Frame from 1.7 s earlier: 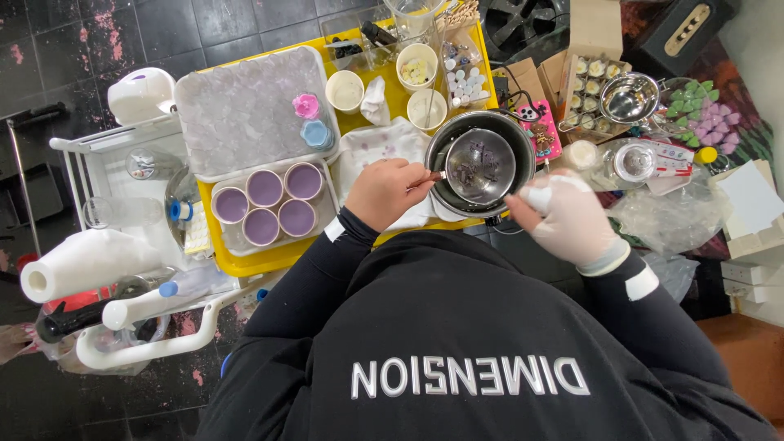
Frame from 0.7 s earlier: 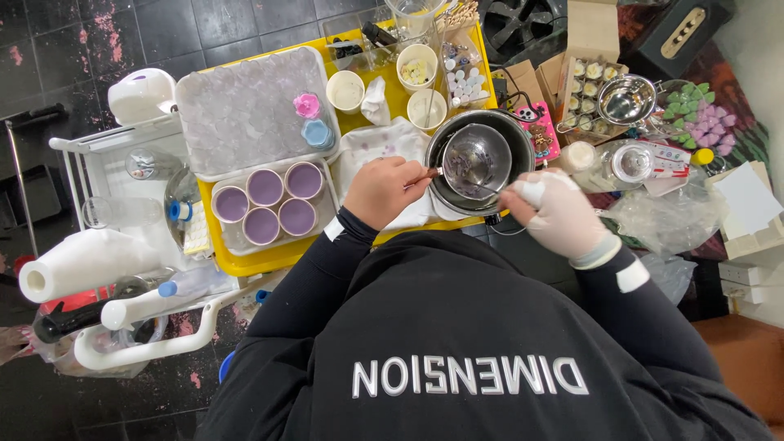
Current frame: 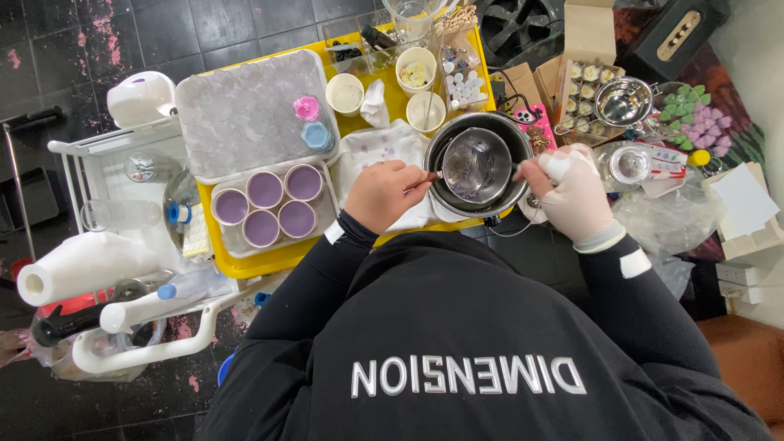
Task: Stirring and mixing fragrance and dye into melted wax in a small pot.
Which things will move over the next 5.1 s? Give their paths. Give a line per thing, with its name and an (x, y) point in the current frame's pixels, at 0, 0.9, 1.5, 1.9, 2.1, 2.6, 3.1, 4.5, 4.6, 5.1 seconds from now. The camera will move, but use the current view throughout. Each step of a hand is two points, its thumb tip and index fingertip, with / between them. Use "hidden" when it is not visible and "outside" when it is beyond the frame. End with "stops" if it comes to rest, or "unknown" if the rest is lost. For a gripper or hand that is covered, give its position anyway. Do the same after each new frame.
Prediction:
thin metal stirring spoon: (495, 176) (495, 185) (486, 184) (486, 179) (494, 172) (501, 162) (497, 172) (484, 186) (477, 190) (480, 192)
right hand: (523, 170)/(523, 179) (519, 182)/(522, 196) (508, 206)/(528, 207) (509, 197)/(528, 197) (518, 195)/(535, 196) (525, 182)/(538, 184) (519, 186)/(541, 192) (503, 186)/(518, 192) (493, 210)/(503, 208) (494, 224)/(504, 217)

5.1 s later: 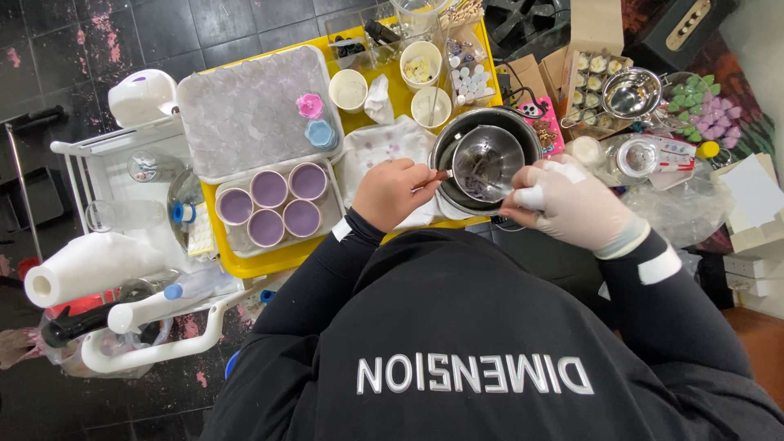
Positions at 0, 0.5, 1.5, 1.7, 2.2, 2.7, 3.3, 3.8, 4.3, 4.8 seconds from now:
thin metal stirring spoon: (490, 186) (490, 186) (497, 187) (516, 158) (506, 167) (496, 181) (494, 181) (506, 183) stops
left hand: (438, 183)/(430, 184) (438, 184)/(430, 182) (438, 184)/(430, 180) (436, 184)/(427, 181) (432, 180)/(428, 172) (428, 172)/(425, 169) (419, 170)/(425, 164) stops
right hand: (505, 218)/(515, 211) (507, 219)/(520, 211) (518, 216)/(537, 213) (545, 189)/(560, 188) (528, 194)/(535, 186) (510, 190)/(514, 179) (503, 191)/(504, 185) (527, 198)/(526, 192) (544, 187)/(544, 198) (536, 199)/(534, 201)

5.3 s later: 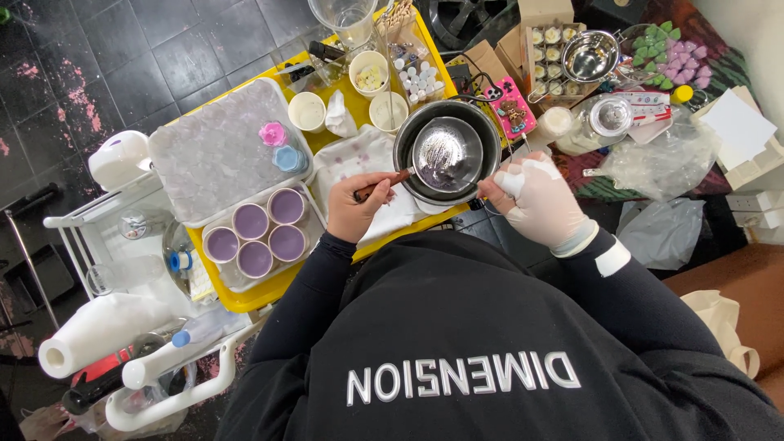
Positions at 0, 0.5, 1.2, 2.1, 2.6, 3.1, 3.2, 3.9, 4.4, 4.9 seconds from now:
thin metal stirring spoon: (461, 179) (450, 177) (464, 179) (463, 177) (461, 162) (459, 171) (454, 175) (462, 176) (477, 153) (470, 169)
right hand: (483, 191)/(490, 198) (466, 209)/(467, 206) (486, 187)/(495, 198) (480, 193)/(493, 199) (481, 174)/(486, 179) (478, 189)/(489, 196) (468, 197)/(481, 199) (482, 200)/(492, 196) (497, 177)/(508, 176) (492, 185)/(510, 190)

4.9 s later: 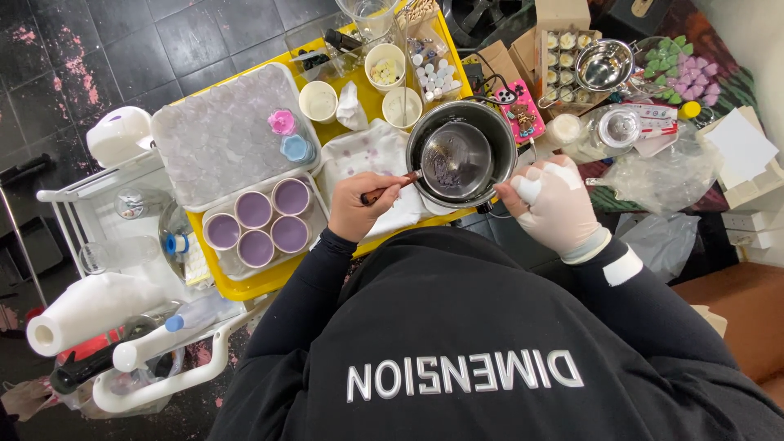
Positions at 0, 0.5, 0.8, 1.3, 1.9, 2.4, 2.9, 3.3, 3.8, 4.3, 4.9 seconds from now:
thin metal stirring spoon: (477, 172) (465, 176) (487, 146) (485, 154) (473, 159) (478, 176) (476, 174) (466, 170) (479, 158) (480, 155) (468, 164)
right hand: (498, 189)/(515, 195) (485, 194)/(493, 196) (508, 158)/(510, 170) (504, 155)/(510, 172) (495, 166)/(503, 178) (497, 174)/(508, 190) (496, 177)/(510, 189) (481, 183)/(496, 192) (501, 161)/(513, 179) (498, 161)/(519, 179) (485, 175)/(497, 188)

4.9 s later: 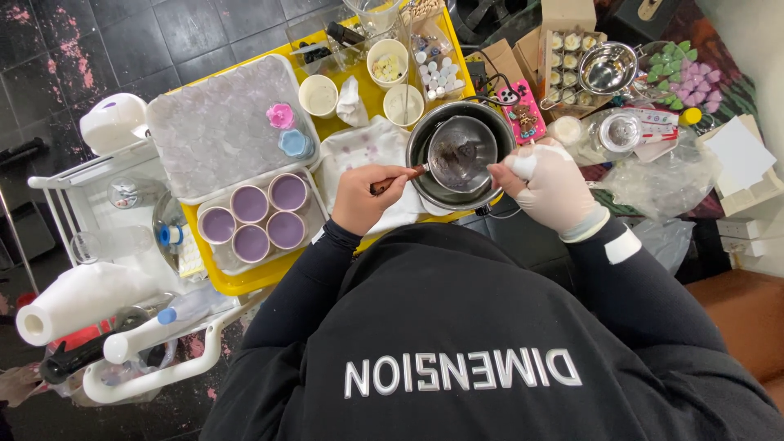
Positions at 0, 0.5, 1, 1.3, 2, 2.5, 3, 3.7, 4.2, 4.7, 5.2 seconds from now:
thin metal stirring spoon: (473, 160) (475, 158) (484, 166) (478, 173) (482, 155) (481, 152) (479, 152) (477, 168) (486, 151) (483, 158) (477, 163)
right hand: (490, 172)/(501, 186) (494, 170)/(510, 176) (505, 174)/(521, 180) (498, 187)/(514, 193) (504, 163)/(533, 176) (504, 161)/(519, 175) (503, 151)/(508, 166) (498, 176)/(517, 181) (509, 158)/(519, 171) (504, 165)/(511, 181) (494, 174)/(521, 184)

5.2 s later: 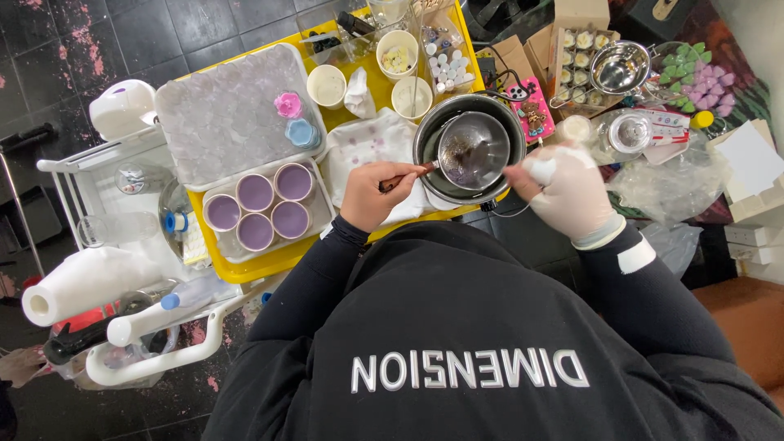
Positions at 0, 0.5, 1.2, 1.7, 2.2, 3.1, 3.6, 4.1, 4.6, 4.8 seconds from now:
thin metal stirring spoon: (488, 163) (491, 177) (494, 171) (489, 158) (489, 163) (481, 176) (476, 175) (499, 157) (495, 175) (497, 172)
right hand: (504, 174)/(532, 186) (529, 154)/(514, 181) (518, 164)/(525, 189) (503, 170)/(514, 185) (504, 173)/(525, 191) (498, 192)/(528, 195) (489, 191)/(513, 197) (534, 164)/(529, 170) (507, 211)/(516, 204) (508, 208)/(517, 198)

